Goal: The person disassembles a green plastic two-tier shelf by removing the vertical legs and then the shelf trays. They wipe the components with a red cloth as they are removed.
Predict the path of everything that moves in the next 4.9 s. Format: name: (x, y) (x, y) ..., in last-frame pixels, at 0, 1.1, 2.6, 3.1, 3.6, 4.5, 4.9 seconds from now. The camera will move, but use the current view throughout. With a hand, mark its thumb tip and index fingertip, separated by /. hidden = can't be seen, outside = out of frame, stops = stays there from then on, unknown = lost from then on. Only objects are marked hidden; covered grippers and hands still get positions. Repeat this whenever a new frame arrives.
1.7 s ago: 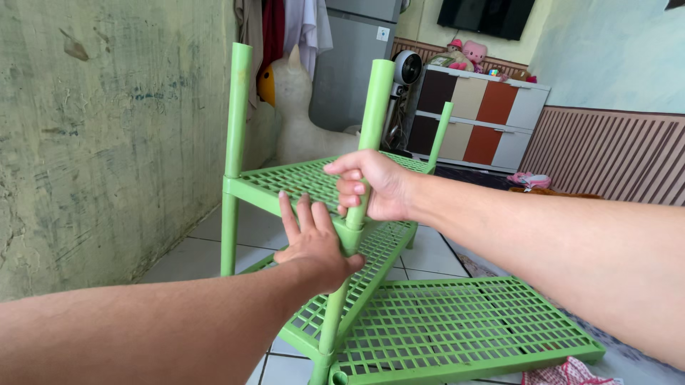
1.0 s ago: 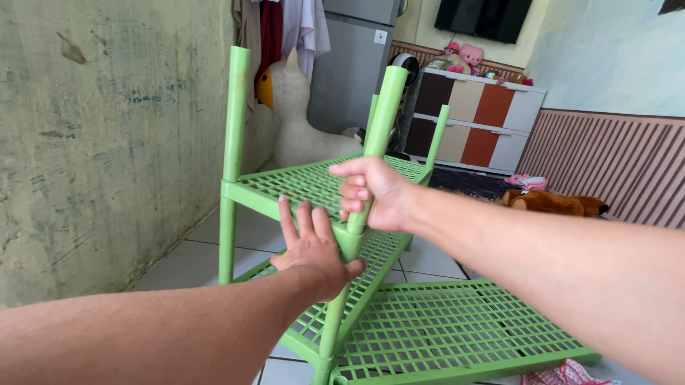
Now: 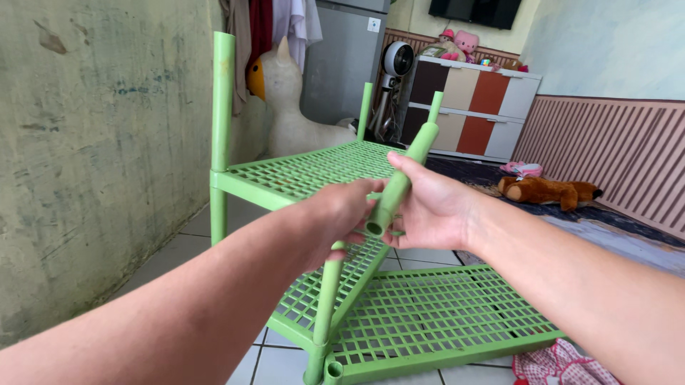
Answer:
green plastic leg tube: (402, 180) (404, 204) (421, 224) (437, 223) (414, 211) (365, 165) (311, 157)
red cloth with checkered trim: (557, 366) outside (449, 234) (461, 234) (422, 266) (441, 299) (572, 350)
left hand: (365, 188)/(377, 213) (384, 223)/(415, 236) (404, 227)/(414, 255) (418, 223)/(424, 254) (398, 225)/(402, 241) (323, 109)/(336, 128) (267, 100)/(277, 119)
right hand: (391, 154)/(378, 188) (552, 371)/(558, 366) (432, 167)/(420, 183) (463, 160)/(451, 180) (406, 181)/(390, 202) (422, 257)/(416, 244) (553, 325)/(535, 290)

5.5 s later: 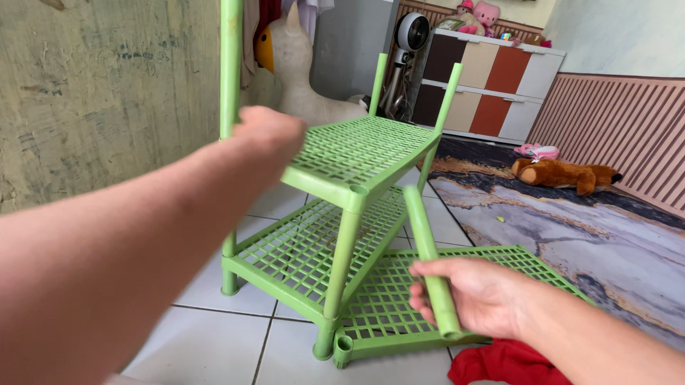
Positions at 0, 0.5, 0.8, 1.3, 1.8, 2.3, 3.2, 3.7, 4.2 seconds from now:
green plastic two-tier shelf: (337, 198) (337, 198) (309, 198) (283, 199) (251, 202) (246, 173) (208, 226) (265, 197) (274, 196)
green plastic leg tube: (430, 261) (413, 324) (378, 298) stops
green plastic leg tube: (230, 62) (230, 62) (230, 62) (230, 62) (230, 62) (233, 75) (240, 103) (241, 101) (258, 87)
left hand: (301, 131)/(273, 132) (261, 149)/(235, 139) (255, 149)/(240, 150) (235, 156)/(222, 168) (281, 188)/(280, 175) (277, 194)/(279, 167) (244, 208)/(231, 176) (270, 189)/(248, 175) (279, 175)/(265, 160)
right hand: (416, 266)/(410, 275) (414, 350)/(387, 345) (412, 253)/(422, 268) (372, 185)/(364, 191) (284, 123)/(292, 100) (226, 120)/(256, 117) (191, 115)/(209, 137) (200, 91)/(216, 122) (204, 93)/(236, 104)

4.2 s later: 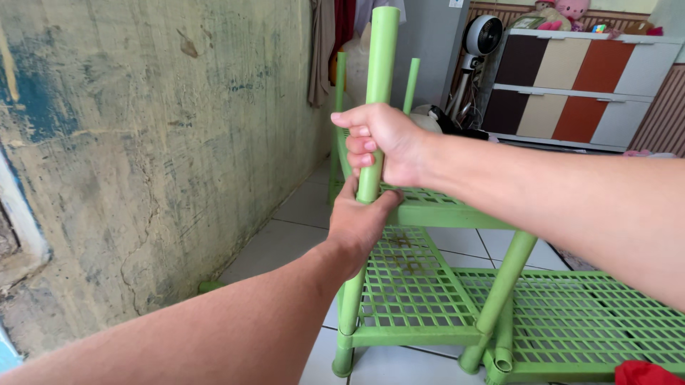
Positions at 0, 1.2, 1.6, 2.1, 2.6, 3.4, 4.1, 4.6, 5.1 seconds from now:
green plastic two-tier shelf: (407, 219) (407, 214) (418, 213) (407, 205) stops
green plastic leg tube: (377, 105) (398, 87) (467, 42) (512, 280) (479, 267) (559, 255) (559, 278) (544, 289) (502, 259)
red cloth with checkered trim: (645, 374) (645, 374) (645, 374) (645, 374) (645, 374) (623, 327) (614, 329) (587, 330) (554, 351)
left hand: (399, 195)/(378, 177) (408, 182)/(374, 169) (407, 187)/(380, 169) (435, 217)/(419, 172) (463, 284)/(451, 287) (580, 271)/(573, 283) (558, 297)/(530, 290) (545, 299)/(518, 290) (501, 279)/(489, 269)
right hand: (334, 116)/(364, 125) (354, 109)/(377, 125) outside/(480, 30) (507, 288)/(483, 292) (629, 333)/(630, 306) (600, 249)/(598, 242) (595, 195)/(567, 217) (559, 218)/(539, 242) (511, 256)/(489, 276)

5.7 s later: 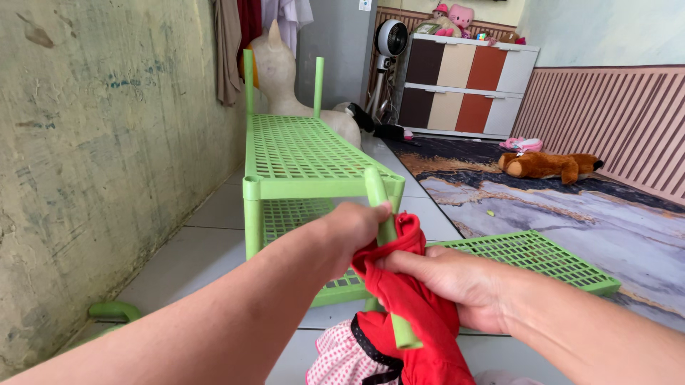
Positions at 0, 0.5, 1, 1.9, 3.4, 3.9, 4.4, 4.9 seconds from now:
green plastic two-tier shelf: (307, 199) (307, 199) (307, 199) (307, 199) (320, 199) (317, 198) (318, 204) (328, 216)
green plastic leg tube: (411, 285) (411, 285) (411, 285) (411, 285) (411, 285) (484, 285) hidden hidden
green plastic leg tube: (391, 257) (387, 233) (412, 247) (372, 240) (436, 276) (516, 290) hidden hidden
red cloth with checkered trim: (407, 315) (409, 308) (431, 291) (589, 296) (531, 345) stops
green plastic lattice tray: (514, 267) (514, 267) (514, 267) (514, 267) (436, 262) (489, 257) (511, 253) (511, 253)
left hand: (390, 202)/(387, 225) (383, 199)/(391, 225) (418, 252)/(416, 224) (385, 251)/(362, 209) (297, 170)/(295, 184) (293, 170)/(293, 182) (294, 169)/(290, 179) (373, 197)/(375, 224)
right hand: (379, 258)/(371, 279) (413, 248)/(393, 269) (425, 204)/(412, 223) (572, 247)/(583, 223) (409, 330)/(410, 285) (516, 342)/(497, 315) (470, 281)/(474, 273) (393, 199)/(387, 208)

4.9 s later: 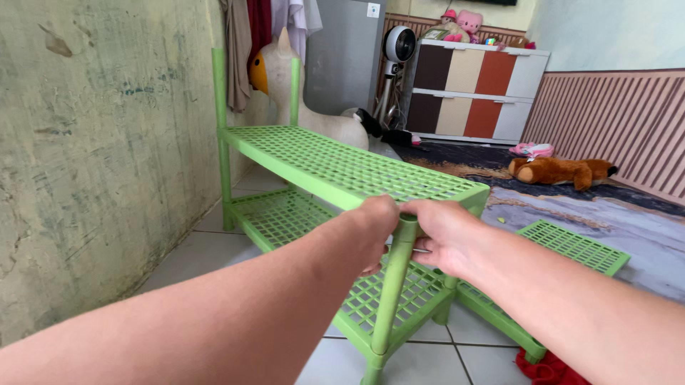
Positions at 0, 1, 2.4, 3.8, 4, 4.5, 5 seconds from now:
green plastic leg tube: (219, 89) (219, 89) (397, 109) (463, 127) stops
left hand: (382, 201)/(385, 227) (157, 98)/(127, 101) (408, 163)/(375, 156) (410, 240)/(407, 187) (415, 240)/(408, 189) (411, 239)/(408, 189) (409, 237)/(406, 188)
right hand: (403, 202)/(397, 211) (407, 218)/(410, 188) (352, 194)/(369, 207) (421, 153)/(447, 163) (421, 153)/(454, 164) (434, 144)/(446, 161) (438, 154)/(444, 167)

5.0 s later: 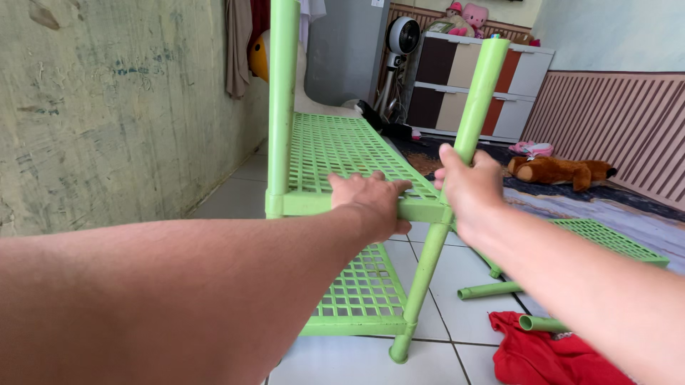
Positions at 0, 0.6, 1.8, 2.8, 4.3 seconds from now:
green plastic leg tube: (472, 120) (472, 117) (490, 161) (464, 258) (531, 290)
red cloth with checkered trim: (546, 355) (546, 355) (546, 355) (564, 360) (559, 308)
left hand: (410, 233)/(408, 181) (416, 234)/(413, 183) (403, 221)/(397, 174) (447, 274)/(462, 294) (528, 301)/(497, 286)
right hand: (443, 147)/(448, 161) (429, 149)/(454, 159) (484, 147)/(479, 176) (529, 358)/(541, 335) (545, 216)/(530, 235)

